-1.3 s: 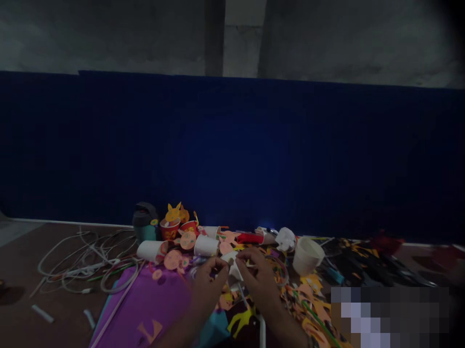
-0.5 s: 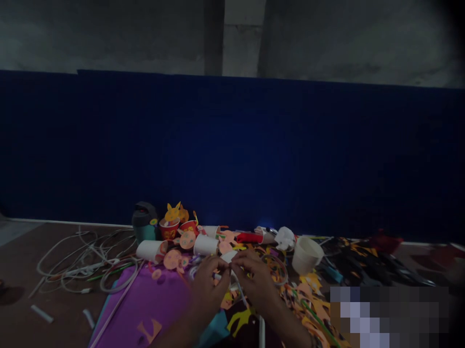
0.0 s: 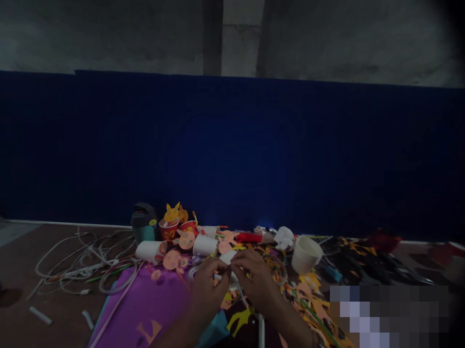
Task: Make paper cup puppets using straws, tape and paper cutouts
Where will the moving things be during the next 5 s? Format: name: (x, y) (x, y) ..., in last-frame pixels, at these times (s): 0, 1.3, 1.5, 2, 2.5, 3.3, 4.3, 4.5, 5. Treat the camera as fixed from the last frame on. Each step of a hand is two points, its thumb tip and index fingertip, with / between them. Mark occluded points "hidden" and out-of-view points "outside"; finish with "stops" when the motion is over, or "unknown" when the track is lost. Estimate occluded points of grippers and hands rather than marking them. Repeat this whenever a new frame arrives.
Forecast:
white paper cup puppet with pink animal head: (230, 263) (232, 265) (230, 263) (231, 262) (231, 267) (244, 285) (248, 297) stops
left hand: (227, 270)/(229, 278) (230, 270)/(228, 274) (230, 268)/(228, 276) (231, 267)/(231, 273) (231, 272)/(226, 287) unknown
right hand: (234, 266)/(229, 271) (244, 264)/(238, 254) (241, 266)/(237, 268) (235, 268)/(237, 272) (244, 250)/(243, 253) (254, 257)/(253, 263) stops

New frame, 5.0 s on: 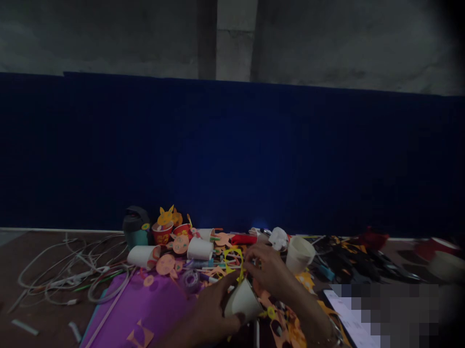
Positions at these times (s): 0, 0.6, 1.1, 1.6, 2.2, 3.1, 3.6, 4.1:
white paper cup puppet with pink animal head: (243, 302) (245, 305) (245, 306) (246, 306) (227, 266) (218, 260) (220, 262) (213, 258)
left hand: (237, 321)/(239, 273) (240, 325)/(243, 277) (238, 327)/(245, 276) (240, 329)/(246, 277) (227, 272)/(224, 250) (219, 266)/(216, 253) (221, 267)/(217, 250) (216, 262)/(209, 245)
right hand: (247, 262)/(247, 266) (252, 264)/(245, 256) (250, 272)/(249, 278) (247, 271)/(248, 278) (257, 241)/(252, 239) (228, 286)/(225, 293) (229, 289)/(227, 298) (261, 268)/(258, 275)

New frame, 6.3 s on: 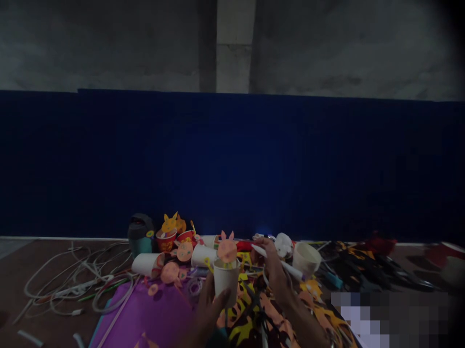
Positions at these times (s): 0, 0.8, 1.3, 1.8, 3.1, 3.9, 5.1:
white paper cup puppet with pink animal head: (226, 281) (229, 283) (228, 282) hidden (231, 288) stops
white marker with purple end: (278, 263) (262, 274) (262, 275) (261, 277) (251, 276) (254, 279) (262, 261)
right hand: (266, 248)/(258, 258) (248, 264)/(247, 268) (247, 264)/(249, 269) (246, 266)/(249, 272) (242, 271)/(240, 270) (244, 274)/(243, 276) (248, 256)/(244, 249)

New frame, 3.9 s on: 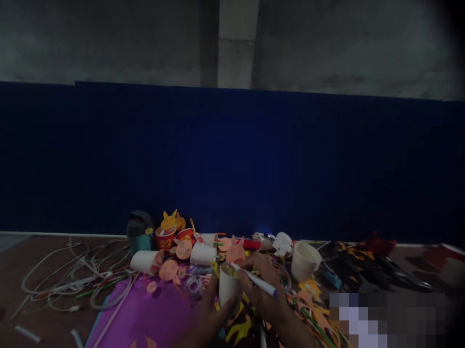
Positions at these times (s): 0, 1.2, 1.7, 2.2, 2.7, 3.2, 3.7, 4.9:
white paper cup puppet with pink animal head: (230, 286) (233, 288) (222, 279) (210, 269) (214, 270) (208, 251) (215, 278) (195, 263)
white marker with purple end: (254, 279) (263, 261) (268, 260) (239, 298) (240, 295) (248, 281) (238, 262) (226, 278)
left hand: (233, 295)/(226, 269) (234, 296)/(231, 267) (225, 285)/(218, 261) (213, 276)/(206, 261) (217, 276)/(210, 258) (209, 258)/(204, 247) unknown
right hand: (244, 273)/(243, 276) (248, 256)/(244, 248) (256, 249)/(250, 244) (235, 298)/(227, 299) (234, 298)/(226, 297) (237, 278)/(235, 277) (245, 306)/(226, 265) (265, 296)/(253, 285)

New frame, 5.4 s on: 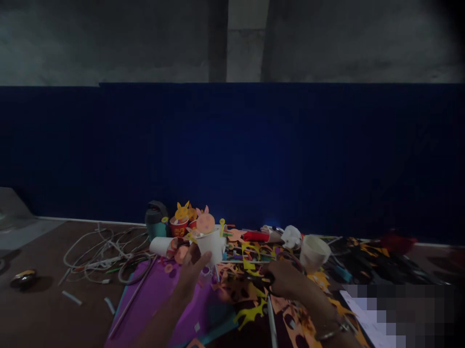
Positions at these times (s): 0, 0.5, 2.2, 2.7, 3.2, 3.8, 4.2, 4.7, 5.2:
white paper cup puppet with pink animal head: (210, 247) (223, 261) (216, 252) (220, 237) (222, 225) (215, 222) stops
white marker with purple end: (236, 262) hidden hidden hidden (179, 254) (199, 254) (210, 258) (216, 268) (226, 265)
black-handled scissors: (262, 277) (242, 287) (255, 277) hidden hidden (260, 290) hidden hidden hidden
left hand: (211, 251)/(207, 241) (225, 266)/(223, 248) (218, 258)/(211, 242) unknown
right hand: (275, 290)/(265, 280) (260, 311)/(250, 290) (259, 288)/(256, 278) (254, 276)/(251, 267) (221, 224)/(226, 220) (238, 249)/(235, 251) (236, 258)/(236, 259) (236, 254)/(237, 253) (238, 245)/(238, 245)

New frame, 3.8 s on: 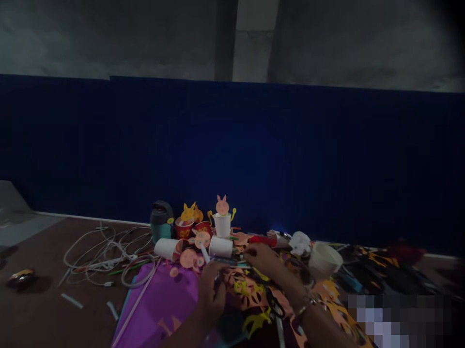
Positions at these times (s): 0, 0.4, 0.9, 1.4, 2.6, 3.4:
white marker with purple end: (208, 259) (220, 263) (226, 274) (238, 272) (233, 271) (237, 276)
left hand: (221, 282)/(229, 270) (222, 288)/(233, 265) (226, 286)/(231, 260) (234, 292)/(242, 269) (233, 278)/(236, 266) (232, 282)/(240, 272)
right hand: (247, 254)/(243, 257) (244, 263)/(243, 265) (245, 259)/(245, 258) (248, 250)/(247, 250) (253, 257)/(251, 257) (254, 268)/(249, 266)

